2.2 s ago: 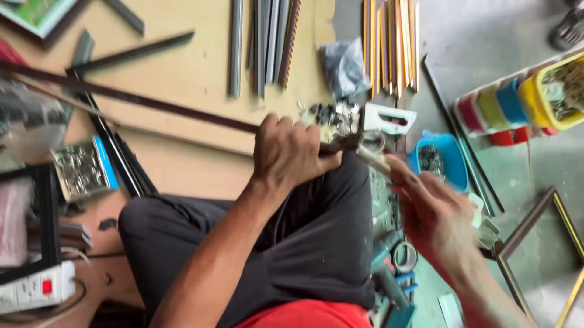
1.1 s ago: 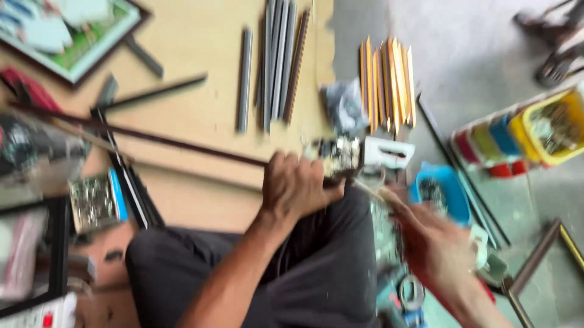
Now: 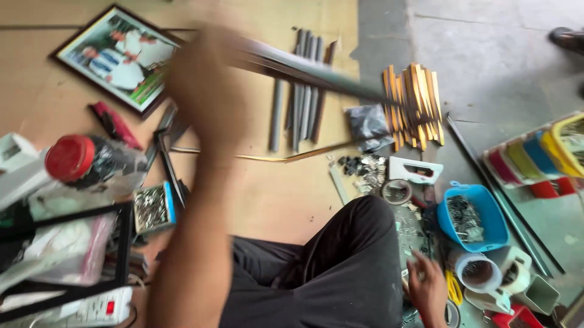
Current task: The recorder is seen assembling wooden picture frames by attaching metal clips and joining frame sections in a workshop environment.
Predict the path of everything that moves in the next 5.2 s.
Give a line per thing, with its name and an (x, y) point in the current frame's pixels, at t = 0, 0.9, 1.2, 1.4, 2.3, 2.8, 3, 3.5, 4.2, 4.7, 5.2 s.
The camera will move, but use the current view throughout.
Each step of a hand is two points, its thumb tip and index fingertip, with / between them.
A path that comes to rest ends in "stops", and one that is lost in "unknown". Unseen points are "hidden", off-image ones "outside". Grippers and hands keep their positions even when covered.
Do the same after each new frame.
dark brown picture frame with gold trim: (292, 105) (224, 173) (238, 188) (241, 183) (242, 175) (245, 176) (242, 178) (234, 180) (275, 186) (274, 181) (276, 179)
left hand: (220, 59)/(208, 50) (151, 180)/(142, 184) (317, 186)/(318, 168) (345, 199)/(346, 185) (347, 206)/(347, 190) (348, 210)/(346, 190) (357, 219)/(333, 190) (360, 206)/(330, 194) (349, 201)/(322, 200) (352, 196)/(320, 200) (352, 196)/(317, 200)
right hand: (408, 265)/(412, 252) (379, 185)/(377, 175) (346, 192)/(347, 186) (351, 196)/(352, 187) (367, 193)/(356, 184) (358, 196)/(357, 182) (357, 195)/(357, 181) (347, 201)/(351, 189) (341, 206)/(346, 196) (453, 193)/(453, 195) (448, 215)/(448, 213)

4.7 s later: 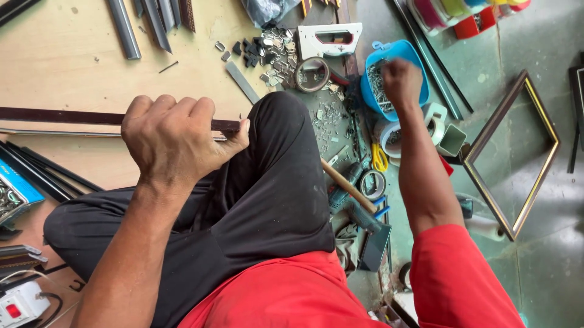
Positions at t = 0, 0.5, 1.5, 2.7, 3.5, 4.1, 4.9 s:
dark brown picture frame with gold trim: (100, 126) (102, 121) (34, 137) (47, 140) (39, 141) (47, 143) (49, 139)
wooden-handled hammer: (350, 190) (350, 190) (350, 190) (350, 190) (342, 181) (303, 155) (442, 214)
small metal nail: hidden hidden (333, 86) (217, 133) hidden hidden hidden
left hand: (247, 114)/(200, 131) (247, 114)/(197, 133) (248, 122)/(205, 130) (254, 125)/(208, 132) (241, 124)/(201, 135) (247, 125)/(202, 139) (242, 130)/(197, 133)
right hand: (385, 66)/(385, 68) (380, 92)/(380, 89) (335, 87)/(333, 75) (231, 126)/(224, 129) (333, 162)/(335, 147) (344, 154)/(345, 127) (361, 178)/(349, 157)

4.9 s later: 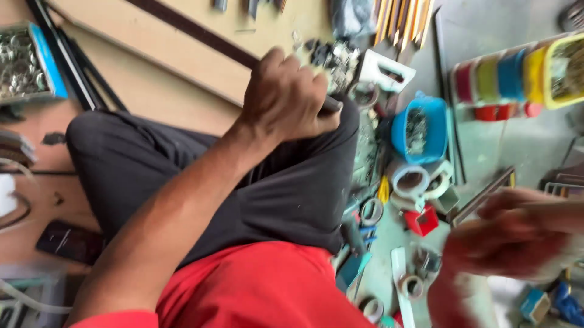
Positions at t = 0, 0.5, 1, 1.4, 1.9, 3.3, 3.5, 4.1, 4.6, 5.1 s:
dark brown picture frame with gold trim: (182, 50) (172, 47) (166, 44) (169, 46) (161, 50) (207, 52) (180, 42) (160, 42) stops
wooden-handled hammer: (552, 216) (491, 167) (438, 144) (444, 131) (358, 194) (375, 187) stops
small metal nail: hidden hidden hidden hidden hidden (430, 135) (421, 123) (359, 118) (357, 105) (342, 107)
left hand: (340, 115)/(303, 102) (340, 123)/(306, 110) (346, 118)/(301, 109) (343, 119)/(304, 106) (311, 96)/(319, 98) (320, 108)/(321, 95) (314, 100)/(319, 95) (321, 99)/(317, 101) stops
right hand: (422, 191)/(422, 169) (424, 181)/(423, 174) (429, 176)/(431, 140) (426, 165)/(433, 142) (356, 194)/(363, 184) (424, 133)/(430, 127) (421, 126)/(425, 117) (379, 116)/(388, 115) (375, 112)/(374, 105) (353, 110)/(349, 107)

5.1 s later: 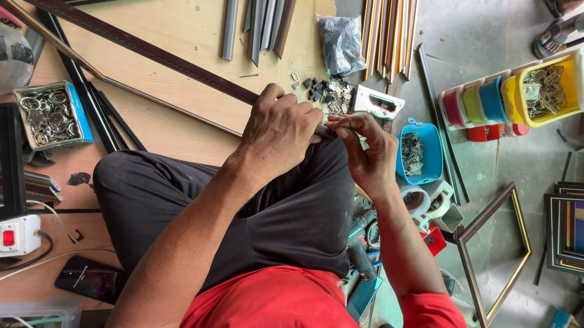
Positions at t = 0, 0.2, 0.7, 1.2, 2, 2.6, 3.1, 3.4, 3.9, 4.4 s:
dark brown picture frame with gold trim: (164, 78) (165, 78) (176, 81) (182, 78) (167, 82) (168, 87) (169, 91) (173, 91) (175, 90) (159, 96)
wooden-handled hammer: (365, 194) hidden hidden hidden (394, 167) (390, 147) (411, 170) (381, 160) (449, 174) (374, 167)
left hand: (310, 121)/(310, 123) (312, 126)/(311, 124) (319, 143)/(313, 121) (332, 156)/(311, 124) (344, 154)/(299, 143) (348, 141)/(303, 141) (348, 141)/(303, 140) (349, 143)/(305, 143) (347, 146)/(304, 141) (331, 154)/(299, 136)
right hand: (339, 127)/(335, 125) (339, 126)/(337, 124) (337, 127)/(337, 125) (361, 144)/(382, 110) (389, 177)/(390, 174) (434, 180)/(425, 168) (392, 188)/(389, 162) (392, 188)/(396, 164) (420, 200)/(418, 197) (378, 187)/(384, 174)

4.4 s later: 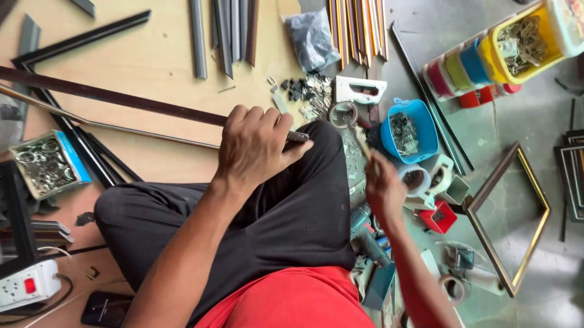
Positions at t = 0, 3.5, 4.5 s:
black mitred moulding strip: (26, 64) (26, 64) outside
left hand: (310, 143)/(276, 132) outside (18, 105)/(8, 88)
right hand: (372, 169)/(376, 156) (366, 173)/(382, 159) (347, 178)/(362, 167)

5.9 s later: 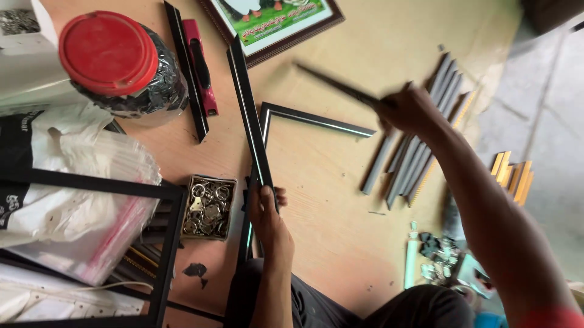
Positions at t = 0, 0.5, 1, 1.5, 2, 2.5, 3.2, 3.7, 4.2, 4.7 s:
black mitred moulding strip: (252, 123) (346, 147) (324, 176) (316, 205) (348, 212) (306, 205) (206, 95) (210, 147) hidden hidden
black mitred moulding strip: (347, 89) (324, 160) (394, 216) (374, 199) (305, 227) (292, 218) (182, 105) hidden hidden hidden
left hand: (264, 186)/(276, 185) (325, 200)/(325, 194) (340, 229)/(341, 221) (327, 206)/(325, 200) (312, 201)/(296, 174) (298, 193)/(291, 184) (229, 191)/(241, 178) (273, 193)/(293, 180) (305, 221)/(299, 214) unknown
right hand: (376, 105)/(382, 121) (370, 215)/(354, 212) (359, 225)/(349, 229) (343, 255)/(345, 255) (361, 238)/(368, 223) (308, 227)/(309, 214) (221, 156)/(227, 146) (319, 237)/(321, 224) outside outside

